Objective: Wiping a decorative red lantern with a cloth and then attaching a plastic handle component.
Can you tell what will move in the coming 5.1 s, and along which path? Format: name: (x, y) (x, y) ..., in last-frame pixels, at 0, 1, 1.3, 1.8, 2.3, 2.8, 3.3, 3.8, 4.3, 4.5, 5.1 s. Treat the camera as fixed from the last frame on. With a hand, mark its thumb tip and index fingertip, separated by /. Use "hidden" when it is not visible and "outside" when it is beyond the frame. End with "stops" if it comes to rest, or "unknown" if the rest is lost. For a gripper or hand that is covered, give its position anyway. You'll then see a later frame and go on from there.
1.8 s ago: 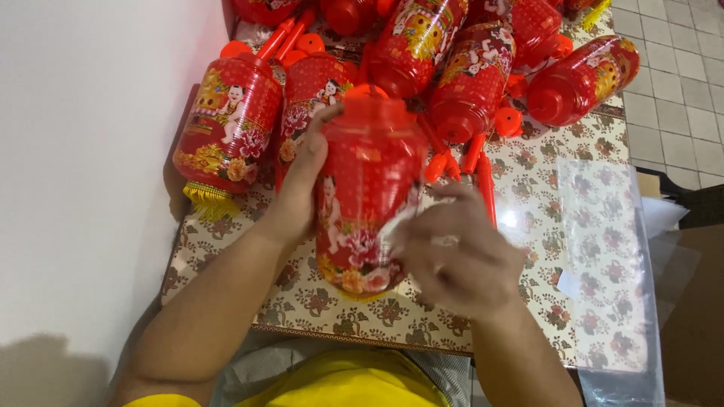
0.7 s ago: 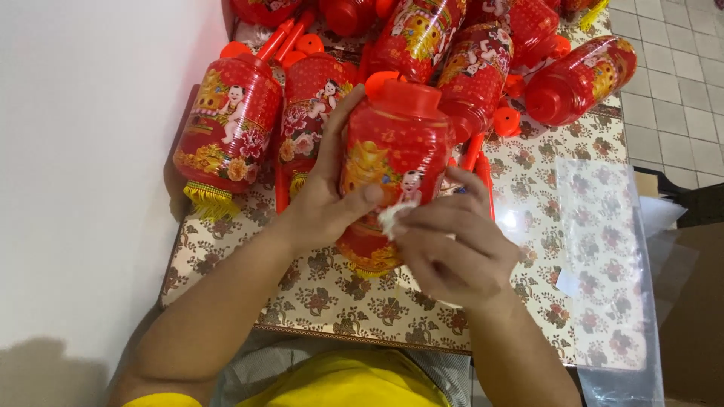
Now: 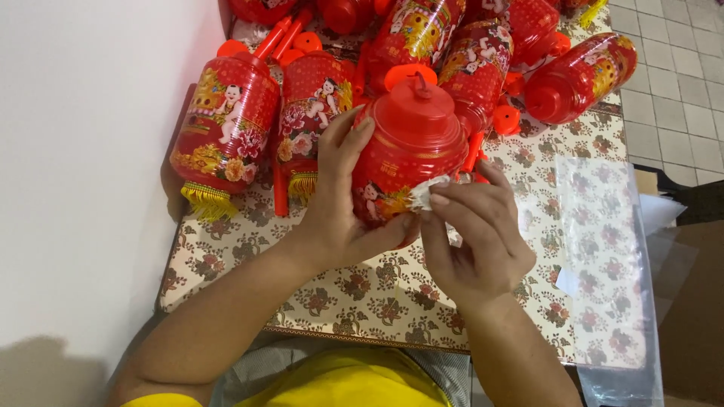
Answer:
red decorated lantern with yellow tassel: (407, 156) (403, 153) (404, 154) (402, 159) (381, 184) (385, 202) (383, 190) stops
small white wiping cloth: (428, 193) (447, 184) (445, 186) (434, 195) (399, 230) (428, 204) (434, 198) (432, 195) (416, 213) (419, 206) (429, 195)
orange-red plastic lantern handle: (409, 76) (405, 69) (407, 70) (409, 81) (407, 101) (405, 121) (372, 113) stops
left hand: (412, 215)/(369, 128) (410, 216)/(366, 131) (411, 219)/(368, 132) (408, 224)/(365, 129) (348, 176)/(357, 102) (377, 217)/(367, 133) (378, 224)/(351, 136) stops
right hand: (430, 205)/(437, 204) (453, 191)/(457, 191) (453, 195)/(457, 190) (444, 203)/(447, 201) (419, 240)/(410, 245) (438, 221)/(433, 220) (438, 211)/(438, 210) (438, 211)/(438, 209) (425, 217)/(426, 217) (431, 212)/(430, 211) (436, 210)/(437, 210)

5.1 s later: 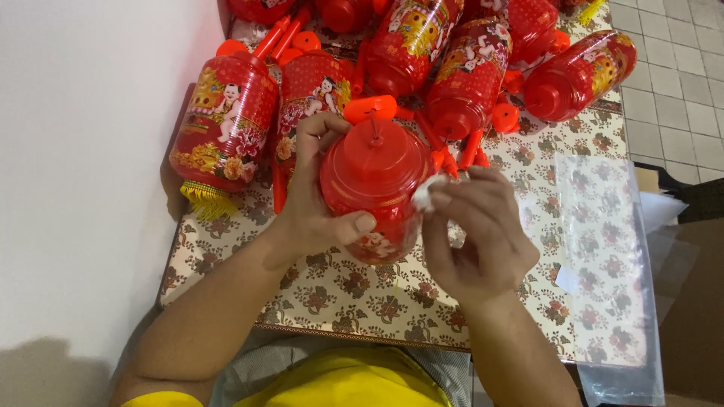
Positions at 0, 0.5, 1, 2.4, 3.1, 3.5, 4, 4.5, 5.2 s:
red decorated lantern with yellow tassel: (376, 188) (376, 204) (378, 200) (378, 205) (375, 210) (356, 196) (372, 207) (380, 204) (381, 217)
small white wiping cloth: (427, 193) (441, 176) (440, 184) (441, 177) (413, 207) (376, 255) (418, 203) (418, 209) (411, 217)
orange-red plastic lantern handle: (370, 109) (378, 110) (386, 111) (400, 118) (409, 130) (378, 95) (384, 111) (387, 118) (404, 135)
left hand: (372, 219)/(347, 132) (345, 217)/(358, 126) (354, 209)/(363, 125) (353, 213)/(363, 132) (358, 206)/(370, 135) (306, 149)/(334, 113) (354, 200)/(370, 125) (381, 236)/(376, 142) (369, 243)/(382, 150)
right hand: (433, 208)/(434, 208) (448, 189)/(446, 186) (443, 205)/(444, 198) (450, 195)/(442, 187) (427, 226)/(405, 232) (403, 258)/(371, 268) (430, 214)/(416, 217) (437, 222)/(418, 216) (456, 189)/(433, 173)

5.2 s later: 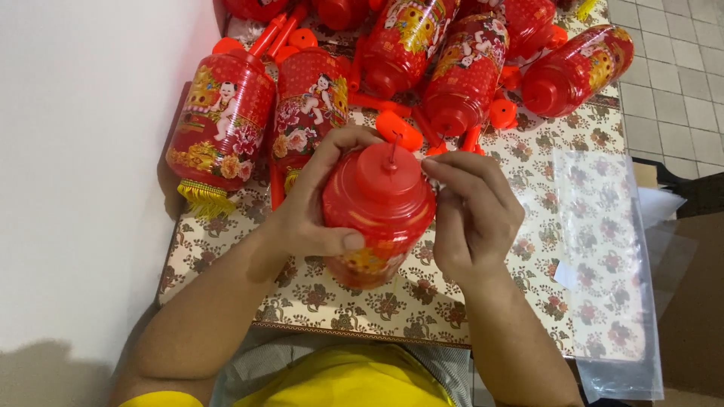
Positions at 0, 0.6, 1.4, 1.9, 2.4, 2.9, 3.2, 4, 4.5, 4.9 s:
red decorated lantern with yellow tassel: (377, 213) (371, 208) (367, 215) (370, 205) (379, 225) (374, 207) (374, 205) (347, 184) (363, 188) (364, 190)
small white wiping cloth: (407, 213) (402, 220) (428, 185) (400, 222) (421, 216) (431, 185) (425, 194) (379, 217) (392, 214) (387, 214)
orange-red plastic lantern handle: (399, 130) (393, 123) (394, 128) (393, 118) (398, 137) (385, 119) (383, 119) (346, 86) (360, 90) (359, 95)
left hand: (365, 239)/(377, 146) (357, 226)/(371, 138) (337, 223)/(368, 134) (338, 220)/(367, 128) (367, 256)/(388, 155) (365, 228)/(375, 141) (364, 226)/(373, 139) (318, 175)/(336, 104) (345, 186)/(344, 108) (346, 180)/(352, 113)
right hand: (453, 184)/(429, 168) (409, 240)/(390, 240) (450, 189)/(428, 174) (417, 233)/(398, 240) (444, 223)/(419, 229) (448, 197)/(428, 196) (444, 207)/(420, 207) (396, 228)/(384, 237) (410, 224)/(396, 235) (404, 219)/(398, 226)

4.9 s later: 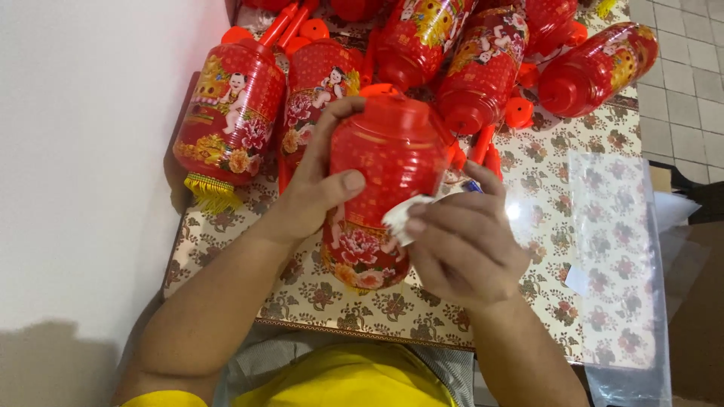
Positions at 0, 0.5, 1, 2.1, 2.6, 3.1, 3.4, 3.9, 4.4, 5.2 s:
red decorated lantern with yellow tassel: (380, 190) (388, 190) (390, 198) (384, 188) (373, 187) (388, 191) (363, 167) (361, 158) (367, 214) (398, 234)
small white wiping cloth: (403, 216) (411, 205) (431, 195) (420, 184) (427, 177) (449, 170) (405, 201) (387, 227) hidden hidden
orange-red plastic lantern handle: (379, 90) (389, 98) (400, 108) (390, 89) (374, 80) (402, 86) (407, 97) (417, 115) (428, 135) (431, 144)
left hand: (363, 180)/(369, 109) (386, 195)/(384, 115) (392, 205)/(391, 126) (365, 176)/(365, 107) (328, 152)/(350, 97) (343, 164)/(372, 102) (302, 125)/(361, 110) (303, 114)/(369, 97) (312, 202)/(384, 113) (338, 229)/(396, 151)
right hand: (420, 222)/(414, 228) (418, 218)/(411, 222) (425, 213)/(427, 215) (418, 202)/(402, 187) (436, 192)/(430, 189) (455, 198)/(453, 195) (419, 219)/(418, 224) (417, 235)/(401, 236) (446, 190)/(436, 172) (395, 218)/(397, 160)

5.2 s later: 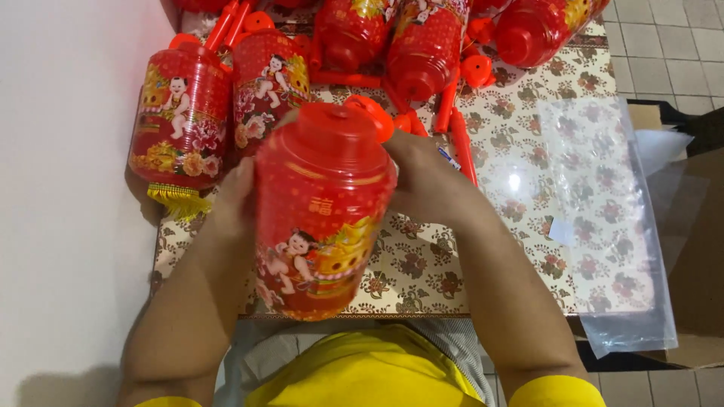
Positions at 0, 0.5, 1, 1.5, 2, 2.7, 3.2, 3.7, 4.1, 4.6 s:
red decorated lantern with yellow tassel: (321, 210) (284, 213) (254, 241) (202, 204) stops
orange-red plastic lantern handle: (373, 118) (392, 128) (412, 219) (404, 223) (394, 207) (395, 211) (393, 213) (389, 214) (391, 208) (391, 206)
left hand: (263, 215)/(321, 129) (277, 228)/(323, 144) (311, 273)/(323, 199) (399, 237)/(398, 216) (394, 216)/(383, 206) (389, 223)/(381, 213) (389, 222)/(381, 203) (382, 219)/(376, 212) (386, 224)/(379, 197) (386, 216)/(379, 194)
right hand: (352, 199)/(341, 140) (383, 176)/(391, 173) (431, 231)/(407, 223) (409, 214)/(408, 246) (401, 209)/(386, 208) (409, 205)/(396, 230) (408, 208)/(391, 219) (398, 223)/(394, 206) (396, 216)/(392, 198) (394, 213)/(386, 201)

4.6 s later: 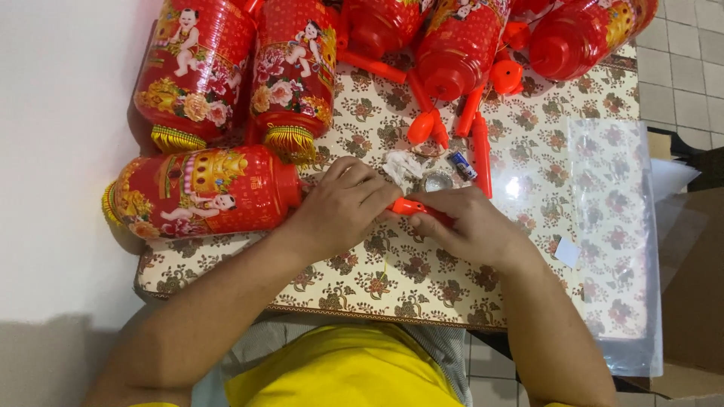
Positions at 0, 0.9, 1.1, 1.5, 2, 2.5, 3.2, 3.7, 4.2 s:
orange-red plastic lantern handle: (407, 207) (409, 204) (416, 205) (411, 200) (412, 200) (409, 198) (406, 195) (406, 193) (412, 192)
left hand: (401, 217)/(395, 193) (399, 215)/(400, 190) (400, 215)/(401, 189) (399, 211)/(400, 185) (399, 209)/(400, 184) (397, 209)/(400, 183) (397, 206)/(398, 181) (395, 202)/(401, 180) (392, 200)/(400, 177)
right hand: (410, 215)/(402, 201) (414, 210)/(410, 195) (410, 216)/(415, 188) (414, 209)/(412, 194) (406, 209)/(408, 187) (405, 205)/(404, 185) (408, 201)/(408, 185) (414, 200)/(412, 183) (416, 199)/(416, 179)

